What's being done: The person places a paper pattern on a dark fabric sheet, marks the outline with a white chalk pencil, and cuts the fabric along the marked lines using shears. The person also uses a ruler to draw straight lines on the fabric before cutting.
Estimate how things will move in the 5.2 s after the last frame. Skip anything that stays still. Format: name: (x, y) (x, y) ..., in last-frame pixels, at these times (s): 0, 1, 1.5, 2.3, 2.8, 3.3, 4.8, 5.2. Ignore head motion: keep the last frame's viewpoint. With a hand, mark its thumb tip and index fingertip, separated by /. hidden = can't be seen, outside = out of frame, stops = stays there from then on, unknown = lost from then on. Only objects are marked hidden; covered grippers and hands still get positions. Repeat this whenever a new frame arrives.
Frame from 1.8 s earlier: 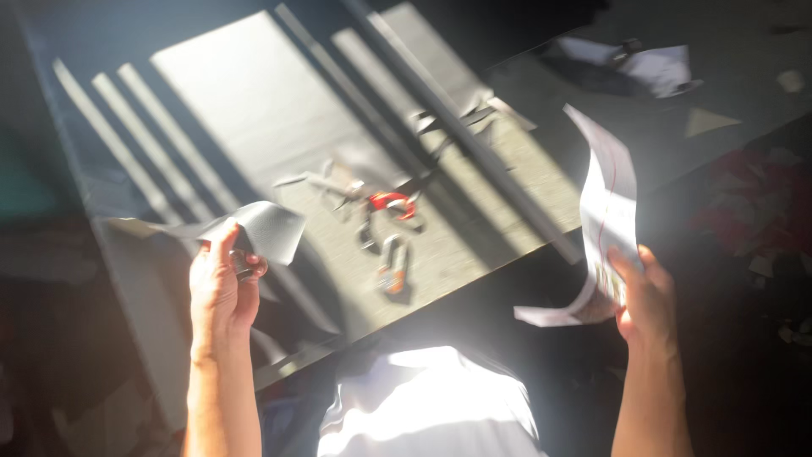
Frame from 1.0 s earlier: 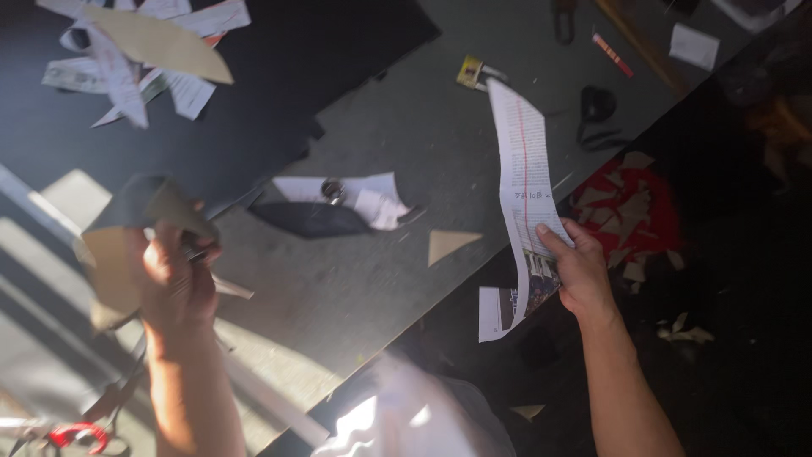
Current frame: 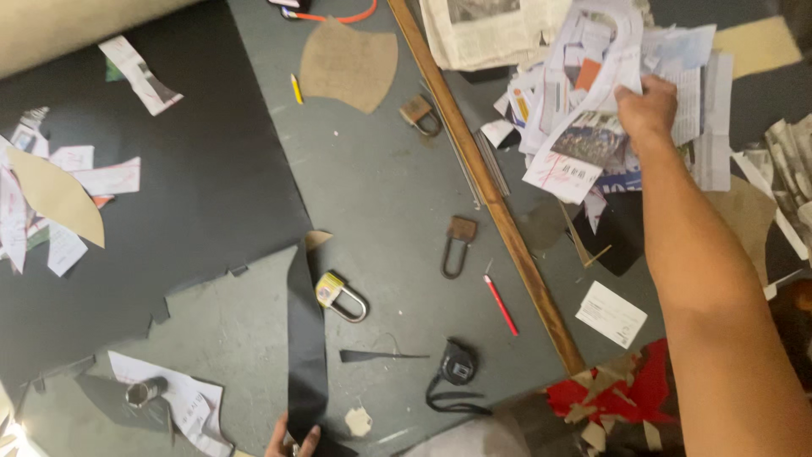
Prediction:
wide curved paper pattern: (596, 102) (519, 174) stops
long black fabric strip: (306, 343) (298, 367) (295, 358) (307, 358) (286, 365) (286, 365) (274, 334) (279, 333)
slim metal socket weight: (293, 447) outside outside outside outside hidden outside outside
white chalk pencil: outside outside outside outside outside (5, 434) outside outside
red pen: (501, 305) (501, 305) (501, 305) (413, 374) hidden hidden (510, 257) (510, 257)
shiny metal paperweight: hidden (629, 112) (536, 184) hidden hidden hidden hidden hidden
left hand: (320, 421)/(301, 398) (317, 442)/(291, 430) (281, 453)/(271, 449) outside/(257, 421) outside (40, 427)/(18, 440) (280, 456)/(275, 404) (281, 455)/(276, 401)
right hand: (621, 91)/(627, 87) (625, 134)/(631, 94) (529, 211)/(529, 191) (414, 365)/(402, 347) unknown

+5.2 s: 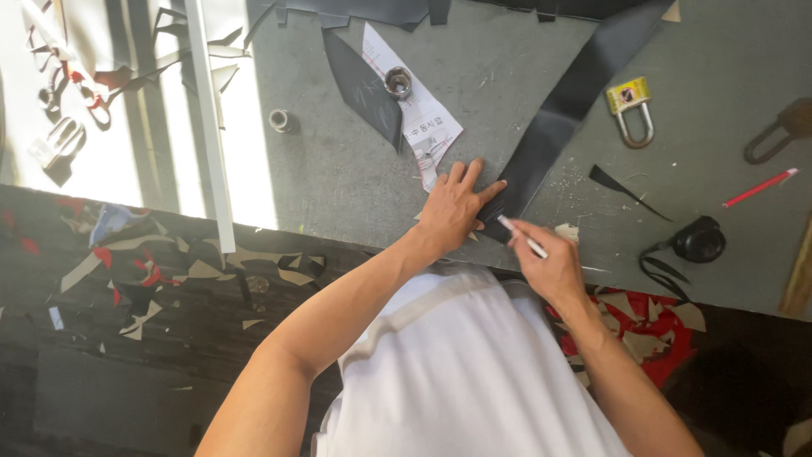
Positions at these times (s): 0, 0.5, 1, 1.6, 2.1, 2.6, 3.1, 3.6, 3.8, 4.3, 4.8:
long black fabric strip: (565, 112) (554, 117) (562, 109) (553, 104) (558, 107) (551, 165) (568, 269) (672, 420) outside (601, 388) hidden
white chalk pencil: (523, 236) (521, 213) (518, 227) (541, 200) (568, 197) (556, 213) (592, 333) outside (692, 451) (611, 415) hidden
left hand: (477, 229)/(504, 180) (486, 228)/(515, 175) (484, 226)/(517, 165) (481, 225)/(515, 164) (482, 227)/(512, 165) (479, 238)/(492, 218) (454, 214)/(468, 203) (440, 188)/(452, 181) (415, 211)/(428, 201) (466, 215)/(479, 206) (336, 231)/(344, 215)
right hand: (519, 230)/(515, 215) (514, 212)/(511, 194) (511, 215)/(508, 201) (533, 200)/(526, 189) (556, 189)/(553, 170) (526, 222)/(538, 193) (557, 326)/(569, 316) (702, 456)/(716, 456) outside (628, 410)/(632, 411) (711, 398)/(728, 395)

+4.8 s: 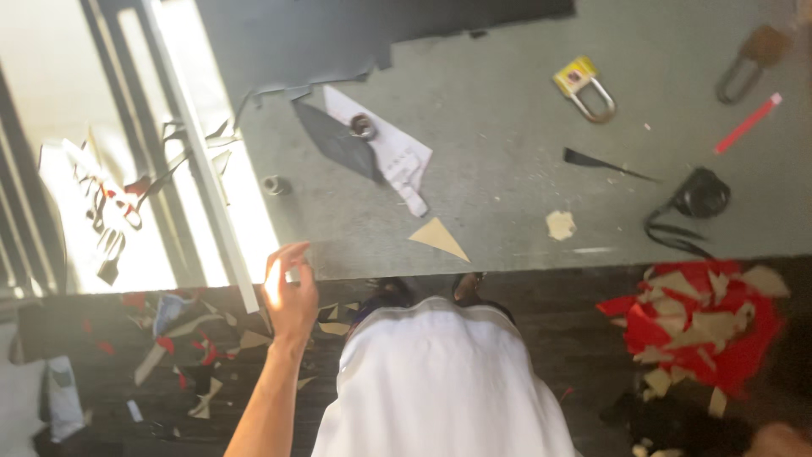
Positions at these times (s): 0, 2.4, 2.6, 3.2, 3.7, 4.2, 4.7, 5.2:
right hand: (726, 382)/(743, 375) outside outside outside outside outside outside outside

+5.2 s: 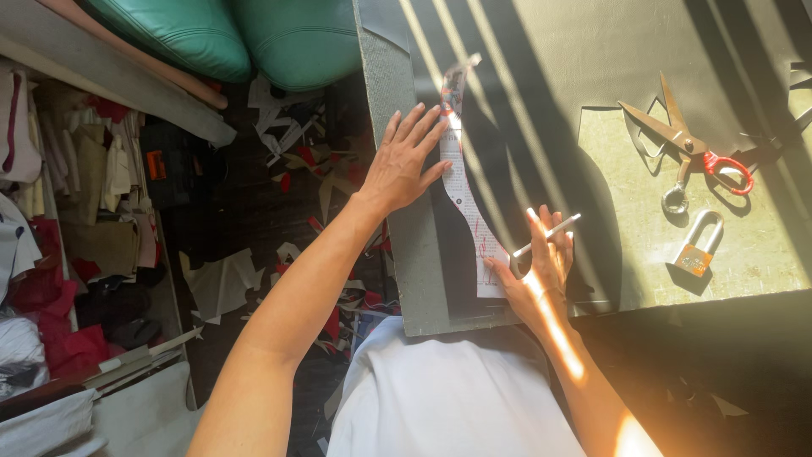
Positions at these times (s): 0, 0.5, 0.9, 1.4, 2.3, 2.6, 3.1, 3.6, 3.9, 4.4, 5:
white chalk pencil: (547, 235) (546, 239) (546, 245) (552, 257) (594, 248) (748, 243) (762, 265) (646, 263) (556, 230) (476, 94) (466, 71)
narrow curved paper pattern: (458, 184) (452, 175) (451, 177) (454, 171) (461, 182) (460, 184) (462, 187) (460, 183) (456, 181) (439, 158) (443, 173)
orange padlock: (698, 246) (698, 246) (698, 246) (698, 246) (698, 246) (700, 239) (706, 250) (599, 257) (515, 259) (439, 145) (428, 86)
left hand: (447, 166)/(444, 121) (446, 168)/(443, 113) (444, 172)/(441, 119) (465, 219)/(468, 184) (487, 286)/(485, 230) (488, 288)/(485, 228) (489, 288)/(487, 230) (486, 289)/(485, 230) (483, 287)/(482, 226) (476, 279)/(468, 217) (478, 281)/(470, 219)
right hand: (489, 264)/(530, 212) (494, 268)/(526, 214) (501, 277)/(529, 223) (509, 282)/(532, 234) (551, 270)/(580, 228) (685, 248)/(727, 226) (683, 269)/(731, 249) (594, 277)/(622, 243) (510, 272)/(521, 227) (442, 158)/(447, 122) (445, 85)/(452, 56)

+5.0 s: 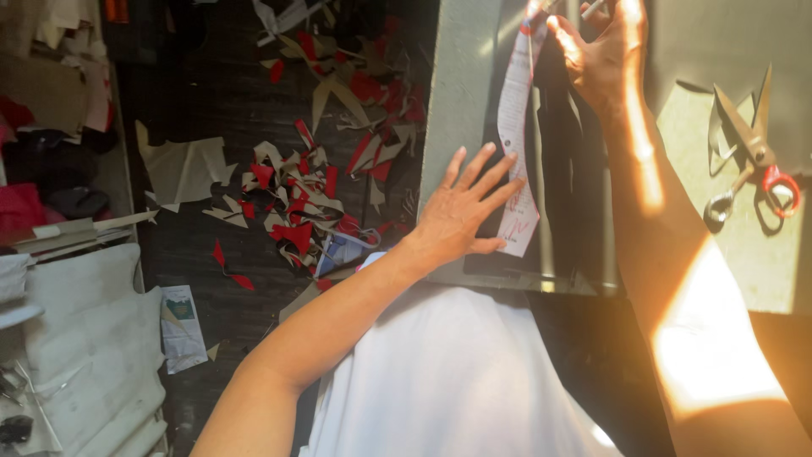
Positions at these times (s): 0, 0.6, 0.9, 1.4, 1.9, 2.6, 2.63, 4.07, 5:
white chalk pencil: (593, 9) (576, 192) (642, 99) outside (595, 7) (655, 60) (652, 85) (614, 186) hidden
narrow curved paper pattern: (513, 121) (506, 122) (514, 112) (520, 92) (521, 93) (528, 93) (531, 96) (536, 99) (512, 100)
orange padlock: (548, 8) outside outside outside (556, 40) outside stops
left hand: (500, 247)/(523, 181) (499, 247)/(523, 181) (522, 203)/(528, 154) (523, 173)/(522, 114) (522, 174)/(520, 114) (519, 221)/(528, 150) (519, 223)/(529, 154) (517, 234)/(545, 171) (500, 236)/(520, 177)
right hand: (557, 16)/outside (526, 235)/(543, 230) (565, 141)/(596, 113) (547, 18)/outside (536, 63)/(554, 22) (569, 98)/(630, 33) (565, 120)/(625, 58) (557, 228)/(614, 166) unknown

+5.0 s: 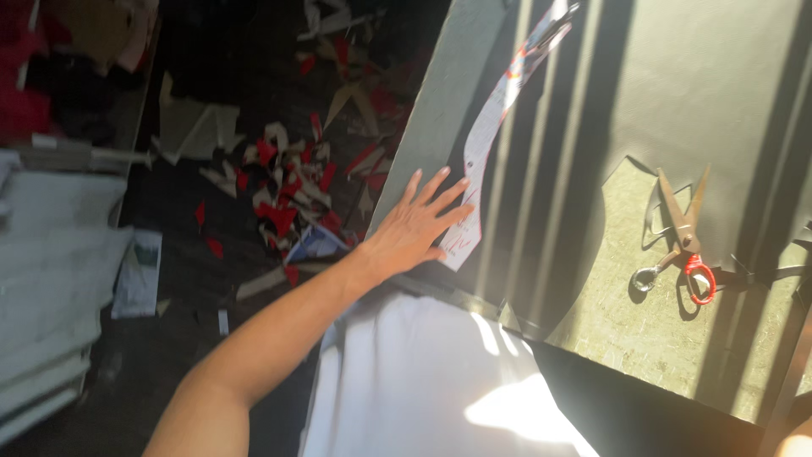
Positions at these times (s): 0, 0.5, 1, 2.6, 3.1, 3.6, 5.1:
slim metal socket weight: hidden (780, 196) (478, 133) (519, 88) stops
white chalk pencil: hidden hidden (496, 98) outside outside outside hidden
narrow curved paper pattern: (483, 137) (476, 132) (470, 130) (446, 49) (441, 80) (437, 108) (504, 102)
yellow padlock: hidden hidden hidden outside outside outside (638, 205)

